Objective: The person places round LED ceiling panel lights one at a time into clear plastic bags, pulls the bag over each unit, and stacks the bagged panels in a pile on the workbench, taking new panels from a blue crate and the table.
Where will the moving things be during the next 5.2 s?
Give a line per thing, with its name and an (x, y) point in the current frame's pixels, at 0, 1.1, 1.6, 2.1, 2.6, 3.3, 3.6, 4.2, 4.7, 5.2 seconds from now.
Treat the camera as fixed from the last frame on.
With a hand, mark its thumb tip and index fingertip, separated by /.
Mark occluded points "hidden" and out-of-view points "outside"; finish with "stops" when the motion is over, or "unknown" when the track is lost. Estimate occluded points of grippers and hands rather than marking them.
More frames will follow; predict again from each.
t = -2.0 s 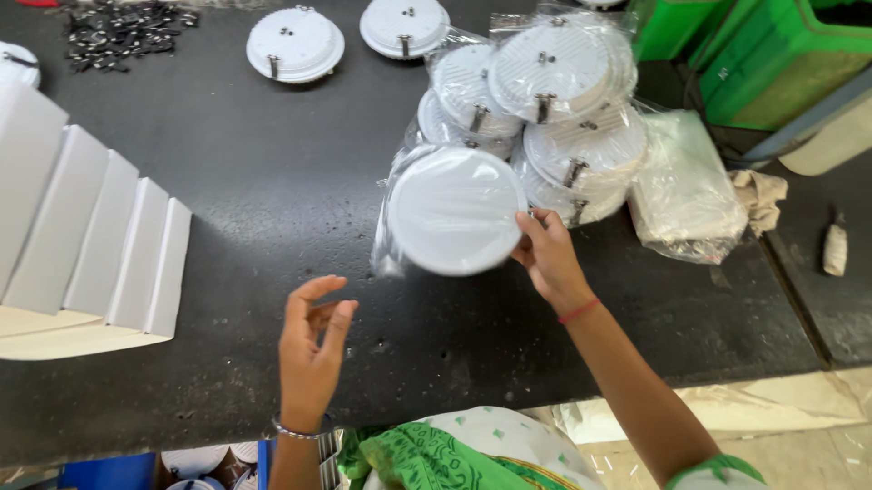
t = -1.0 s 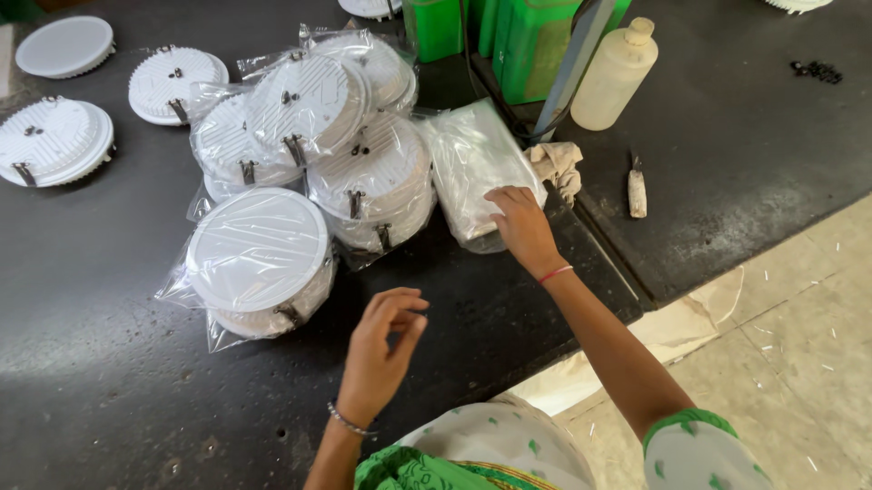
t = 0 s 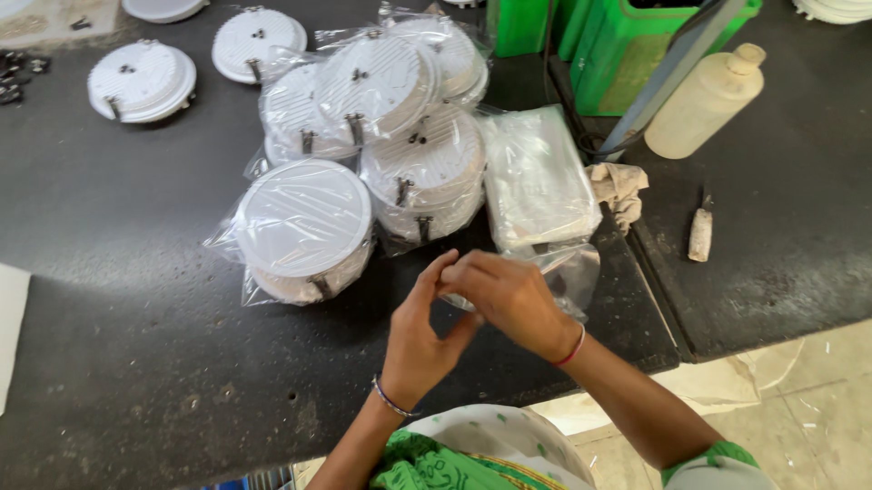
clear plastic bag: (542, 279) (206, 409) (162, 412) (147, 399) (145, 409) outside (63, 363) (149, 365) (108, 377) (64, 373)
left hand: (472, 313)/(449, 256) (109, 384)/(98, 386) (56, 398)/(45, 405) (14, 409)/(43, 408) (5, 411)/(50, 429) outside (130, 439)/(98, 380) (211, 436)/(195, 389) (23, 435)/(6, 443) (229, 365)/(129, 342)
right hand: (465, 293)/(452, 285) (228, 321)/(231, 308) (179, 317)/(174, 309) (147, 303)/(185, 314) (164, 302)/(190, 315) (65, 294)/(48, 317) (209, 372)/(172, 379) (130, 406)/(104, 336) (171, 373)/(149, 299) (184, 354)/(133, 304)

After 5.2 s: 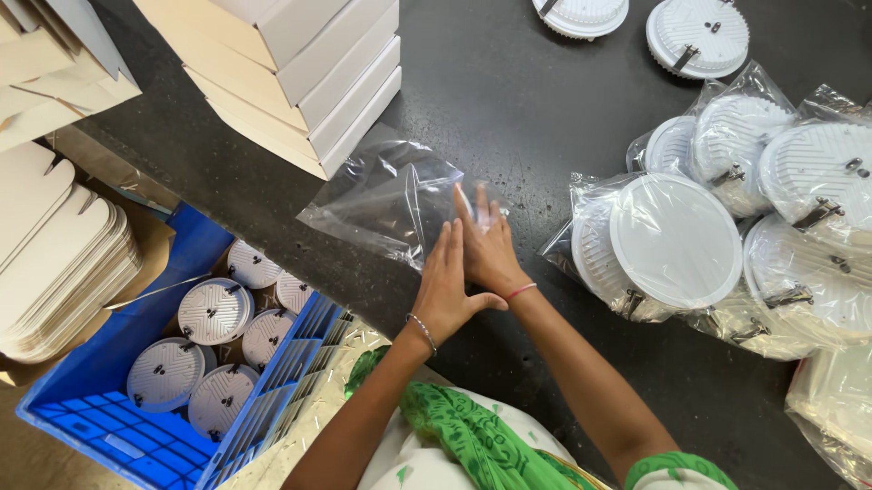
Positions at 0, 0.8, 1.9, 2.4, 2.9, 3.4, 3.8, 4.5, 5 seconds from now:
round white LED panel with clips: (580, 8) (580, 8) (552, 53) (519, 144) (535, 265) (472, 297) (426, 279) (446, 274) (458, 269)
round white LED panel with clips: hidden hidden hidden (501, 117) (514, 132) stops
clear plastic bag: (388, 199) (383, 197) (397, 214) (372, 215) (372, 223) (369, 239) (363, 223) (432, 267) (458, 278)
left hand: (506, 304)/(453, 221) (417, 237)/(420, 234) (433, 264)/(451, 245) (398, 263)/(414, 254) (412, 276)/(438, 261) (411, 288)/(451, 248) (417, 290)/(455, 247) (479, 364)/(532, 323) (432, 335)/(460, 294)
right hand: (447, 247)/(458, 185) (491, 254)/(487, 250) (559, 96)/(556, 79) (542, 193)/(532, 186) (603, 245)/(582, 237) (532, 264)/(513, 270) (478, 300)/(471, 281) (507, 301)/(500, 279) (516, 294)/(512, 278)

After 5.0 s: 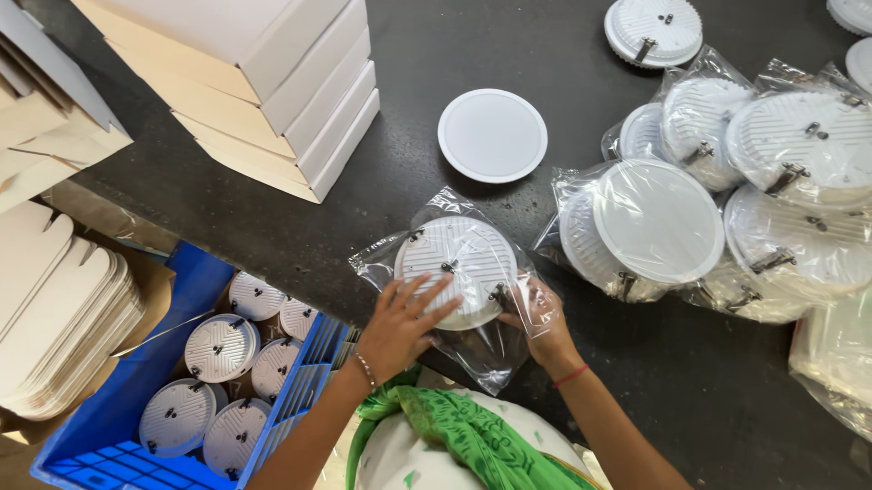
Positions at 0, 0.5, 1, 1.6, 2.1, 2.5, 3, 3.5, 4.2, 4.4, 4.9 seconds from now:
round white LED panel with clips: (455, 272) (499, 285) (525, 359) (529, 365) (530, 365) (536, 364) (538, 371) (525, 368) (534, 366) (546, 309) (643, 215)
clear plastic bag: (456, 282) (492, 289) (528, 339) (531, 350) (532, 354) (537, 356) (539, 361) (527, 357) (535, 361) (543, 314) (634, 210)
left hand: (437, 339)/(459, 295) (461, 293)/(469, 287) (508, 315)/(493, 275) (544, 293)/(544, 282) (537, 296)/(535, 286) (599, 403)/(590, 315) (564, 327)/(554, 320) (545, 310)/(548, 294) (528, 321)/(553, 305) (514, 279)/(509, 243) (540, 302)/(539, 269)
right hand: (515, 291)/(509, 276) (631, 268)/(613, 257) (574, 302)/(546, 304) (553, 326)/(534, 309) (550, 328)/(554, 327) (556, 326)/(546, 317) (546, 310)/(544, 309) (551, 307)/(534, 305) (551, 331)/(551, 316) (630, 280)/(627, 275) (676, 276)/(700, 272)

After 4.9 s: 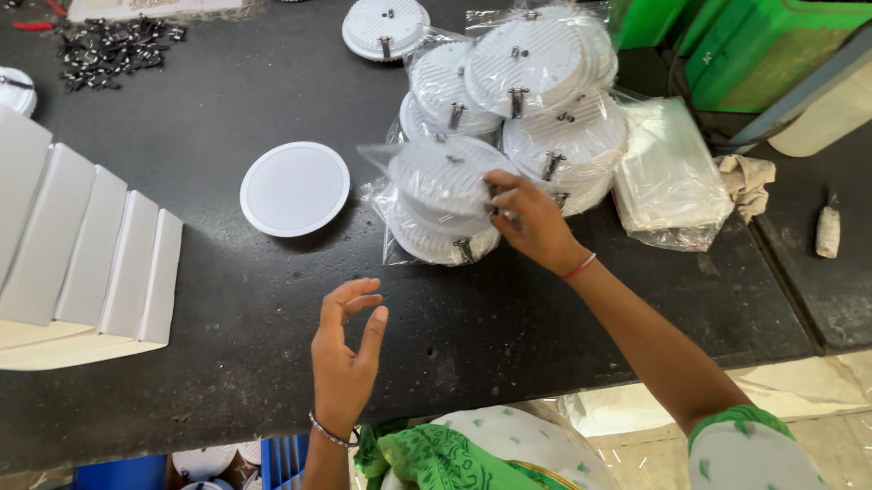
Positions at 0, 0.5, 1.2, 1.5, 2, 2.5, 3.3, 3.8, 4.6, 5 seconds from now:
round white LED panel with clips: (452, 180) (472, 174) stops
clear plastic bag: (444, 180) (468, 175) stops
clear plastic bag: hidden hidden hidden (681, 161) (668, 163) (682, 158) (720, 209) (758, 292) (489, 309) (416, 331)
left hand: (382, 311)/(366, 285) (484, 305)/(478, 278) (652, 274)/(659, 262) (684, 232)/(690, 210) (650, 212)/(646, 199) (661, 199)/(656, 198) (644, 195)/(655, 191) (715, 182)/(717, 154) (418, 243)/(419, 233) (335, 271)/(346, 281)
right hand: (492, 216)/(501, 204) (619, 236)/(609, 220) (654, 203)/(658, 199) (659, 207)/(661, 198) (656, 190)/(653, 193) (691, 193)/(691, 188) (815, 226)/(812, 223) (804, 209)/(816, 202) (528, 228)/(522, 221) (455, 224)/(458, 233)

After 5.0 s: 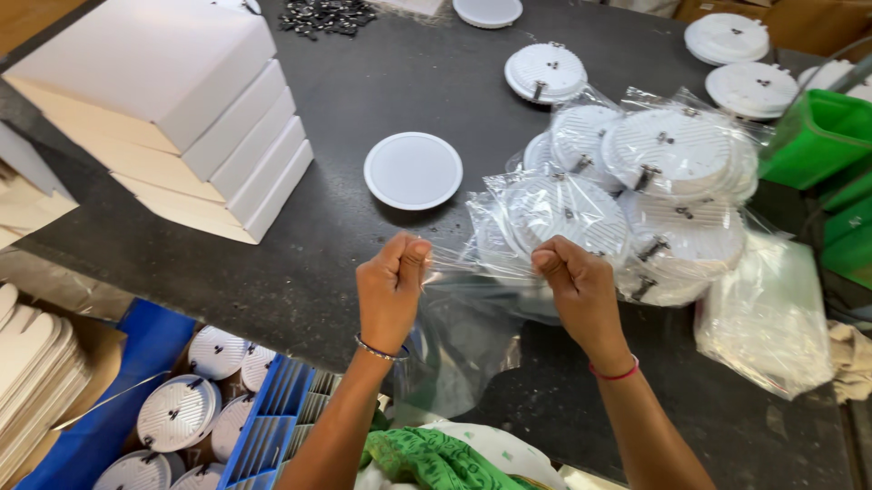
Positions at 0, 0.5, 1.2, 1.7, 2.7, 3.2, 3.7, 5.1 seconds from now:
round white LED panel with clips: (413, 170) (413, 170) (413, 170) (413, 170) (413, 170) (413, 170) (413, 170) (434, 290)
clear plastic bag: (463, 327) (422, 318) (321, 273) (390, 325) (411, 346) (329, 281) (312, 281) (301, 284)
left hand: (424, 241)/(426, 255) (375, 260)/(382, 262) (252, 201)/(246, 201) (343, 386)/(338, 375) (408, 387)/(393, 376) (231, 258)/(217, 260) (392, 307)/(371, 253) (384, 277)/(375, 255)
right hand: (540, 253)/(538, 262) (468, 249)/(473, 259) (400, 175)/(397, 176) (471, 325)/(445, 294) (359, 349)/(365, 268) (372, 328)/(370, 241) (393, 304)/(373, 255) (483, 263)/(471, 266)

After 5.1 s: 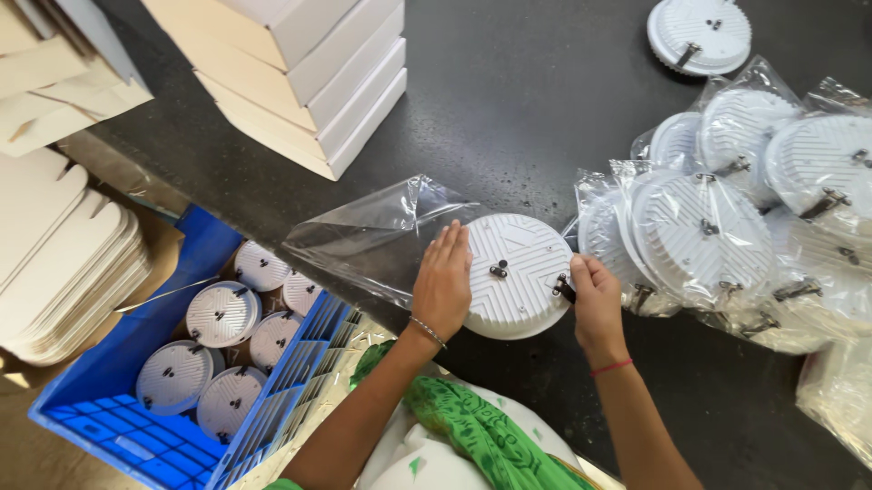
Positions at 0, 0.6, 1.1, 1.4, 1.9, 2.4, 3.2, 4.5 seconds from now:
round white LED panel with clips: (511, 274) (454, 257) (465, 241) (465, 238) (506, 246) (496, 343) (498, 353) (651, 230)
clear plastic bag: (379, 242) (404, 238) (465, 244) (470, 253) (511, 249) (503, 331) (504, 343) (660, 233)
left hand: (469, 254)/(462, 226) (491, 274)/(492, 244) (527, 353)/(527, 286) (462, 309)/(490, 276) (458, 263)/(453, 256) (479, 297)/(470, 250) (539, 310)/(522, 284) (441, 235)/(437, 204)
right hand: (574, 258)/(558, 257) (515, 277)/(503, 266) (522, 267)/(510, 261) (519, 267)/(515, 247) (675, 236)/(647, 230) (539, 311)/(513, 292) (518, 290)/(510, 291) (752, 281)/(747, 274)

